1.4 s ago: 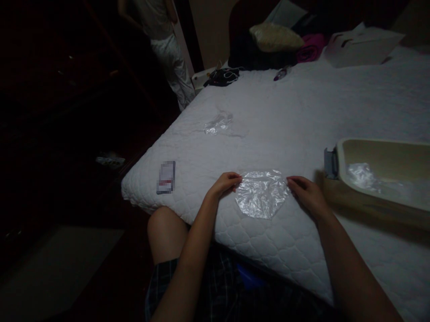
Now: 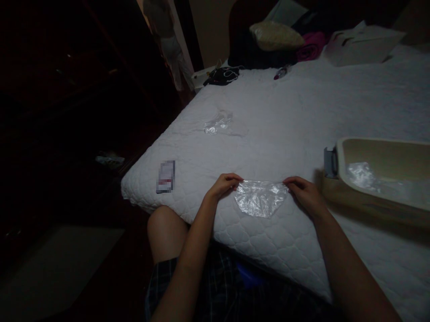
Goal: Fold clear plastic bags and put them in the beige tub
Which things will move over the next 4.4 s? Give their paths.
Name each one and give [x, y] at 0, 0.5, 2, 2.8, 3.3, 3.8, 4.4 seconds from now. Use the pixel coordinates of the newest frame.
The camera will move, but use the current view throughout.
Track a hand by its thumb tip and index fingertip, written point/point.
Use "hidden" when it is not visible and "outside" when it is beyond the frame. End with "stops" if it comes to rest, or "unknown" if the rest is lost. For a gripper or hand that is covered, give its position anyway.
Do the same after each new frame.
clear plastic bag: [260, 197] [261, 195] [261, 197] [261, 197] [260, 197] [264, 204] [250, 207]
left hand: [241, 182]/[243, 180] [243, 184]/[242, 175] [243, 193]/[242, 190] [243, 193]/[243, 189] [241, 192]/[240, 189] [236, 196]/[240, 194] [239, 196]/[241, 192]
right hand: [287, 183]/[284, 182] [284, 183]/[286, 177] [285, 190]/[284, 192] [280, 194]/[282, 192] [280, 197]/[283, 194] [296, 194]/[294, 184] [257, 209]/[249, 201]

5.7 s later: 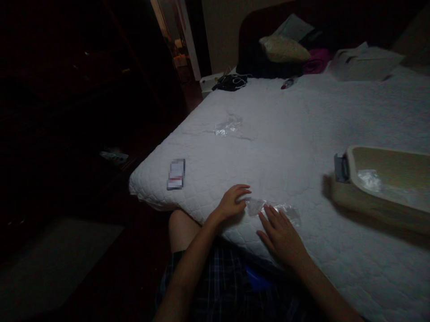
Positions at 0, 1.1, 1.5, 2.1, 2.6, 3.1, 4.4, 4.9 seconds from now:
clear plastic bag: [272, 209] [273, 202] [267, 192] [268, 202] [268, 200] [268, 194] stops
left hand: [249, 202]/[254, 193] [253, 224]/[254, 206] [275, 232]/[264, 206] [258, 205]/[262, 199] [261, 203]/[261, 201] [262, 201]/[262, 202] [261, 195]/[259, 199] [259, 200]/[265, 194]
right hand: [259, 230]/[258, 214] [319, 206]/[313, 198] [302, 205]/[299, 201] [278, 211]/[268, 203] [277, 208]/[272, 200] [275, 204]/[271, 202] [274, 208]/[267, 199] [272, 206]/[267, 200]

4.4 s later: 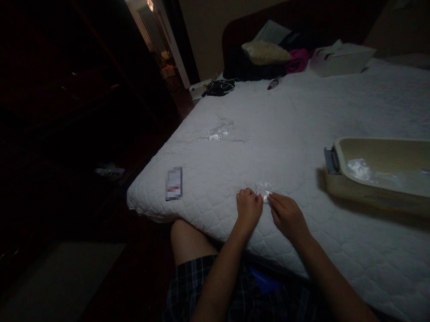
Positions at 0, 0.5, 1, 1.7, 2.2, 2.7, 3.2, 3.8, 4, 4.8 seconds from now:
clear plastic bag: [265, 192] [264, 192] [270, 199] [280, 204] [285, 201] outside [360, 169] hidden hidden hidden
left hand: [259, 196]/[258, 200] [258, 201]/[262, 195] [264, 203]/[267, 199] [279, 200]/[275, 195] [278, 199]/[272, 194] [276, 197]/[273, 196] [275, 197]/[272, 196] [275, 195]/[272, 197] [273, 195]/[272, 198] [230, 186]/[230, 181]
right hand: [273, 207]/[266, 199] [271, 206]/[266, 200] [278, 202]/[275, 199] [284, 196]/[283, 194] [292, 193]/[291, 192] outside [360, 165]/[370, 161] [347, 176]/[340, 176] [341, 170]/[340, 171] [246, 180]/[247, 169]

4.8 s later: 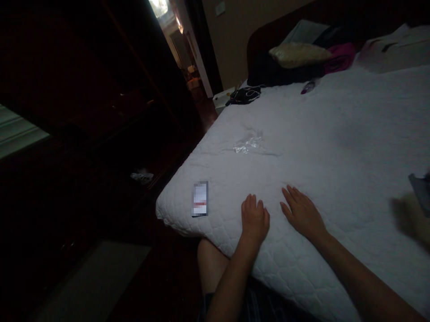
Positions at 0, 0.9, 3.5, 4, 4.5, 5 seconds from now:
clear plastic bag: [248, 144] [248, 143] [285, 220] [299, 243] [297, 221] [286, 225]
left hand: [264, 210]/[264, 203] [247, 159]/[248, 153] [261, 199]/[270, 206] [285, 210]/[288, 218] [282, 211]/[284, 217] [264, 198]/[274, 207]
right hand: [283, 204]/[283, 190] [284, 202]/[282, 191] [312, 207]/[308, 208] [303, 214]/[305, 217] [317, 208]/[303, 209] [305, 212]/[301, 205]

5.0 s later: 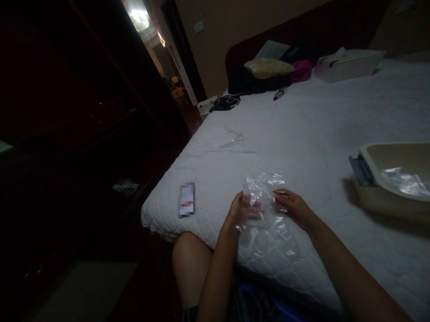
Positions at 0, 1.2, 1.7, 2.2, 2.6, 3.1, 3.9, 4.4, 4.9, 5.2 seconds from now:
clear plastic bag: [265, 212] [275, 214] [281, 213] [277, 215] [283, 214] [283, 213] [288, 210] [286, 209] [283, 209] [283, 205]
left hand: [244, 190]/[253, 197] [258, 216]/[259, 203] [265, 218]/[262, 201] [253, 222]/[255, 212] [256, 222]/[259, 214] [260, 226]/[267, 219] [257, 223]/[262, 223] [253, 221]/[261, 216] [255, 221]/[258, 219] [257, 217]/[257, 215]
right hand: [277, 196]/[275, 192] [297, 200]/[294, 195] [317, 195]/[313, 188] [285, 193]/[283, 191] [289, 189]/[285, 187] [298, 189]/[296, 185] [268, 243]/[260, 242] [266, 237]/[259, 235] [265, 222]/[264, 220] [269, 213]/[269, 207]

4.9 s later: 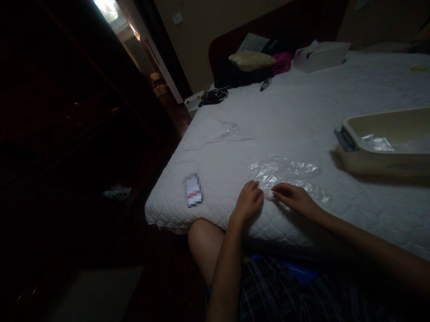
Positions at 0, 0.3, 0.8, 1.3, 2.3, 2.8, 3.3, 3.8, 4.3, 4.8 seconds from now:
right hand: [274, 193]/[272, 192] [275, 185]/[274, 182] [274, 183]/[275, 182] [275, 185]/[275, 188] [288, 217]/[277, 217] [285, 208]/[277, 209] [275, 182]/[269, 178] [272, 178]/[268, 175] [271, 178]/[270, 181] [276, 174]/[274, 176]

